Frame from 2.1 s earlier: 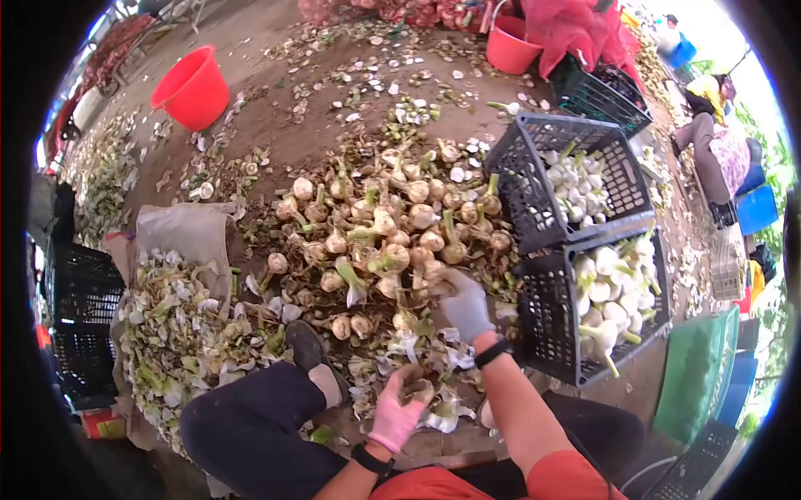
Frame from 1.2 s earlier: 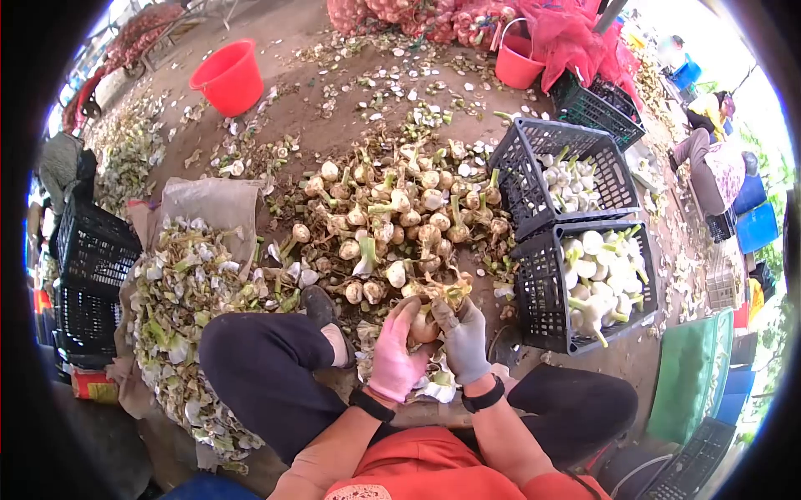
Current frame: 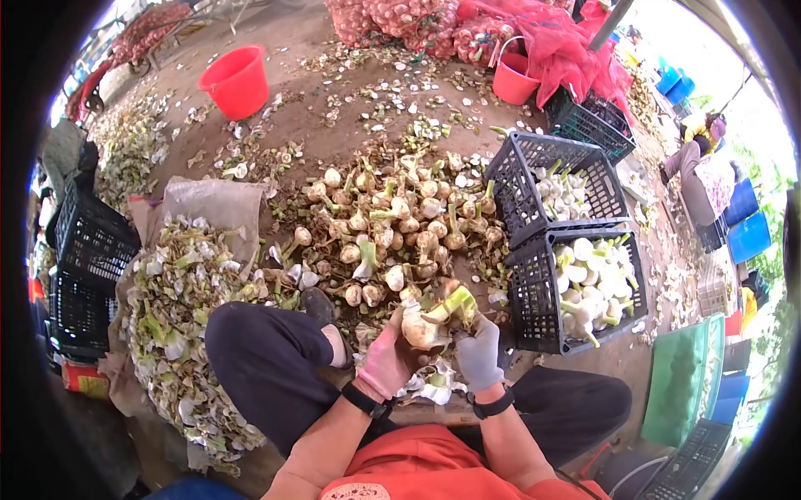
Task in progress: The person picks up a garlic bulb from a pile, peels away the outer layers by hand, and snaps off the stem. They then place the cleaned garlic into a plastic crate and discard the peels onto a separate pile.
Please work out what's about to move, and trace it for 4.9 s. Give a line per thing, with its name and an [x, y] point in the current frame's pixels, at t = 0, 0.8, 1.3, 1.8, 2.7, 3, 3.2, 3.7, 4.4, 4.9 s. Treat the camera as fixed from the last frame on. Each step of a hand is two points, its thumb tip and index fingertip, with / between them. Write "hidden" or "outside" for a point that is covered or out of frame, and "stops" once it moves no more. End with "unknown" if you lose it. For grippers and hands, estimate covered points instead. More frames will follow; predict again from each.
large garlic bulb with pale stem: [423, 327] [435, 341] [444, 341] [429, 341] [433, 356] [436, 350] [432, 341] [594, 283] hidden hidden
small garlic bulb with long green stem: [411, 295] [411, 295] [411, 295] [411, 295] [411, 295] [411, 295] [411, 295] [411, 295] [405, 311] [427, 322]
left hand: [397, 317]/[423, 310] [439, 357]/[438, 322] [437, 355]/[443, 319] [425, 340]/[434, 325] [451, 375]/[443, 347] [455, 370]/[438, 335] [449, 352]/[433, 329] [457, 348]/[452, 326] [417, 320]/[407, 302] [431, 340]/[426, 300]
right hand: [450, 321]/[448, 311] [481, 320]/[474, 299] [465, 341]/[466, 310] [460, 347]/[454, 328] [449, 345]/[445, 338] [459, 353]/[452, 321] [443, 366]/[445, 326] [586, 307]/[604, 278] [412, 297]/[412, 294] [445, 301]/[442, 290]

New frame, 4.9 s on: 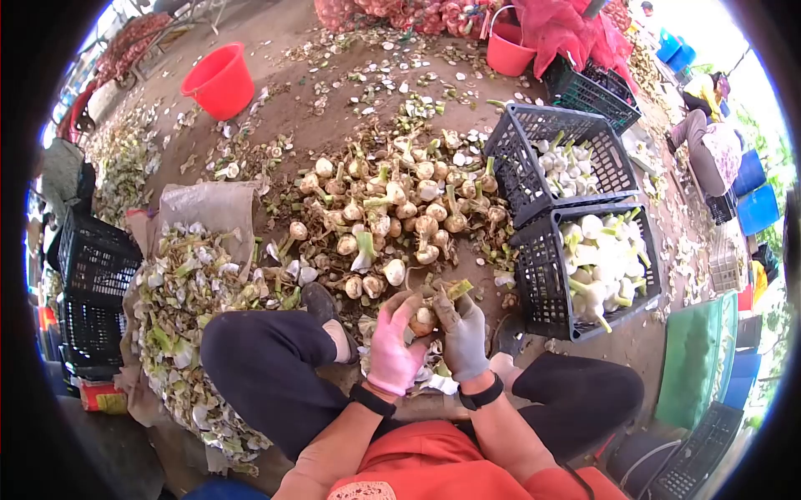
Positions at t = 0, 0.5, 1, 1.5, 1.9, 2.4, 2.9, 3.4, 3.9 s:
small garlic bulb with long green stem: [423, 320] [427, 333] [416, 330] [436, 338] [429, 333] [432, 335] [437, 357] [434, 342] [433, 350]
left hand: [429, 338]/[420, 297] [399, 330]/[430, 320] [430, 349]/[417, 318] [437, 367]/[428, 323] [423, 346]/[426, 318] [411, 329]/[435, 322] [417, 346]/[452, 351] [429, 358]/[431, 324] [430, 352]/[438, 336]
right hand: [441, 297]/[438, 283] [449, 322]/[445, 309] [456, 334]/[449, 317] [459, 327]/[462, 311] [452, 327]/[449, 321] [450, 344]/[445, 321] [448, 341]/[445, 332] [451, 347]/[449, 332] [460, 351]/[461, 344]

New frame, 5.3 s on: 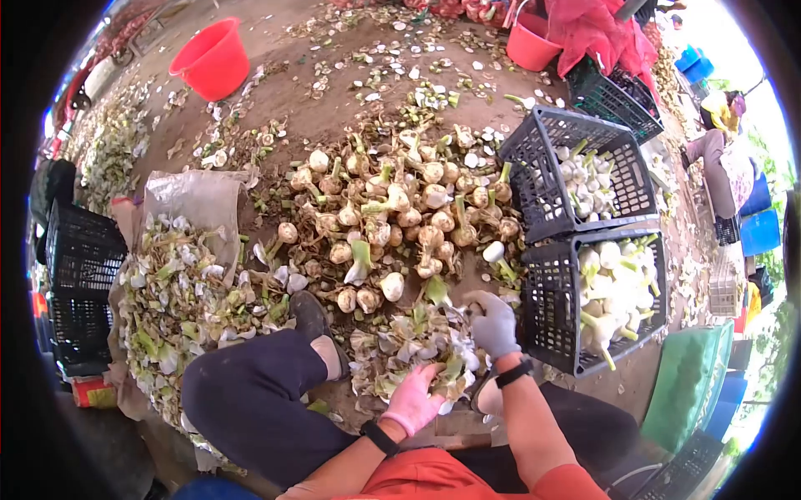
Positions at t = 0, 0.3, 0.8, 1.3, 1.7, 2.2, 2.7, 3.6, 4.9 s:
garlic bulb with short green stem: [429, 266] [429, 266] [411, 346] [425, 356] [427, 359] [430, 360] [411, 357] [428, 376] [429, 382]
left hand: [441, 395]/[442, 365] [437, 384]/[435, 359] [423, 370]/[396, 329] [433, 398]/[419, 361] [444, 418]/[419, 364] [409, 401]/[432, 368] [438, 401]/[417, 360] [423, 421]/[434, 375] [409, 407]/[443, 389]
right hand: [470, 309]/[467, 295] [414, 267]/[433, 249] [421, 358]/[417, 337] [434, 372]/[435, 349] [445, 385]/[439, 364] [456, 376]/[455, 358] [454, 383]/[449, 373] [456, 398]/[455, 385] [453, 402]/[450, 387]

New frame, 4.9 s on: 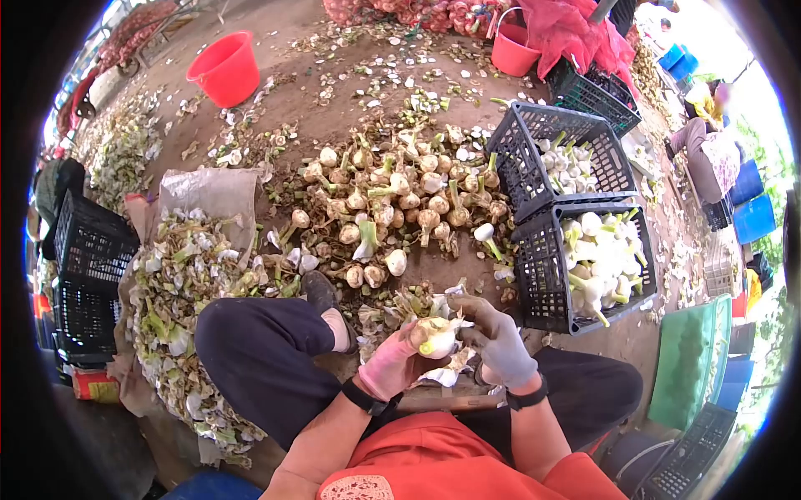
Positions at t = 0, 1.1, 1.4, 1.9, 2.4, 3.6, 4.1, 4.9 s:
garlic bulb with short green stem: [433, 337] [434, 349] [443, 351] [429, 316] [434, 320] [637, 264] hidden hidden
left hand: [417, 327]/[446, 323] [449, 363]/[444, 336] [448, 373]/[445, 332] [404, 314]/[433, 306] [413, 321]/[440, 315] [455, 317]/[452, 308] [439, 312]/[433, 301] [444, 310]/[438, 300]
right hand: [455, 329]/[451, 314] [456, 335]/[452, 326] [469, 327]/[461, 320] [451, 328]/[453, 321] [463, 326]/[461, 324] [622, 260]/[630, 253] [489, 251]/[497, 241] [431, 248]/[426, 237]

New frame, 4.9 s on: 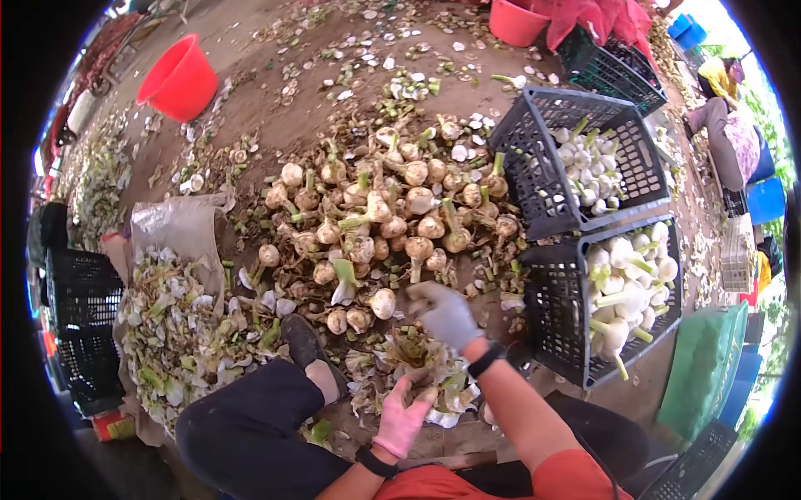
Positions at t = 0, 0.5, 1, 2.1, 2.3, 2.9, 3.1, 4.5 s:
large whitish garlic bulb with thick stem: [383, 302] [397, 352] [417, 401] [410, 403] [420, 408] [426, 417] [430, 427] [426, 422]
left hand: [435, 393]/[428, 373] [402, 388]/[370, 352] [423, 435]/[403, 420] [401, 450]/[404, 411] [408, 464]/[414, 419] [410, 476]/[426, 421] [399, 455]/[434, 428] [441, 454]/[427, 418]
right hand: [419, 303]/[413, 289] [400, 366]/[395, 343] [426, 415]/[425, 398] [454, 430]/[445, 417] [467, 403]/[460, 393] [453, 434]/[450, 424] [450, 416]/[449, 408] [443, 450]/[432, 445]

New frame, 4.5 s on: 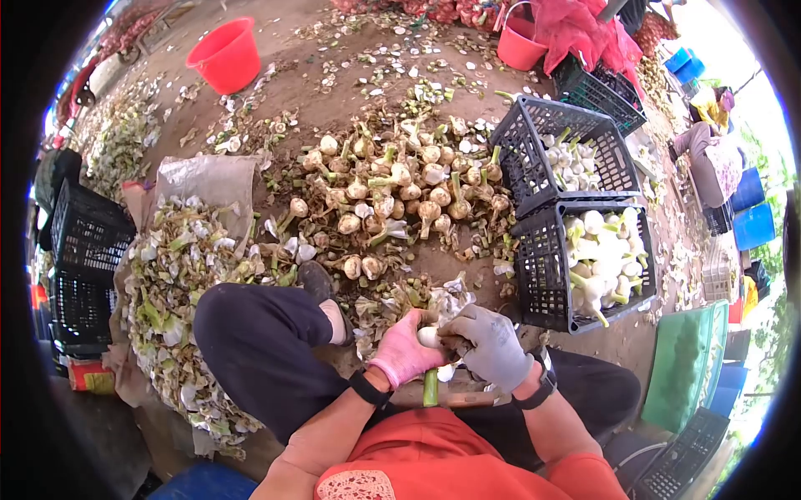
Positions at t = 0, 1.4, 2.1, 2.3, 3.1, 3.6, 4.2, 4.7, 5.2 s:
large whitish garlic bulb with thick stem: [433, 339] [585, 296] stops
brown-skinned garlic bulb: [372, 267] [372, 267] [415, 296] [425, 302] [426, 308] [427, 294] [423, 302] [426, 307] [423, 311]
left hand: [451, 354]/[438, 320] [429, 307]/[422, 284] [428, 306]/[407, 278] [450, 322]/[424, 280] [430, 323]/[425, 296] [433, 320]/[432, 297] [431, 311]/[424, 283] [443, 335]/[426, 287] [399, 295]/[441, 308]
right hand: [456, 338]/[447, 329] [411, 271]/[413, 255] [446, 300]/[446, 274] [487, 292]/[480, 276] [454, 303]/[453, 289] [462, 316]/[456, 301] [461, 309]/[457, 292] [441, 298]/[437, 298] [455, 306]/[449, 306]

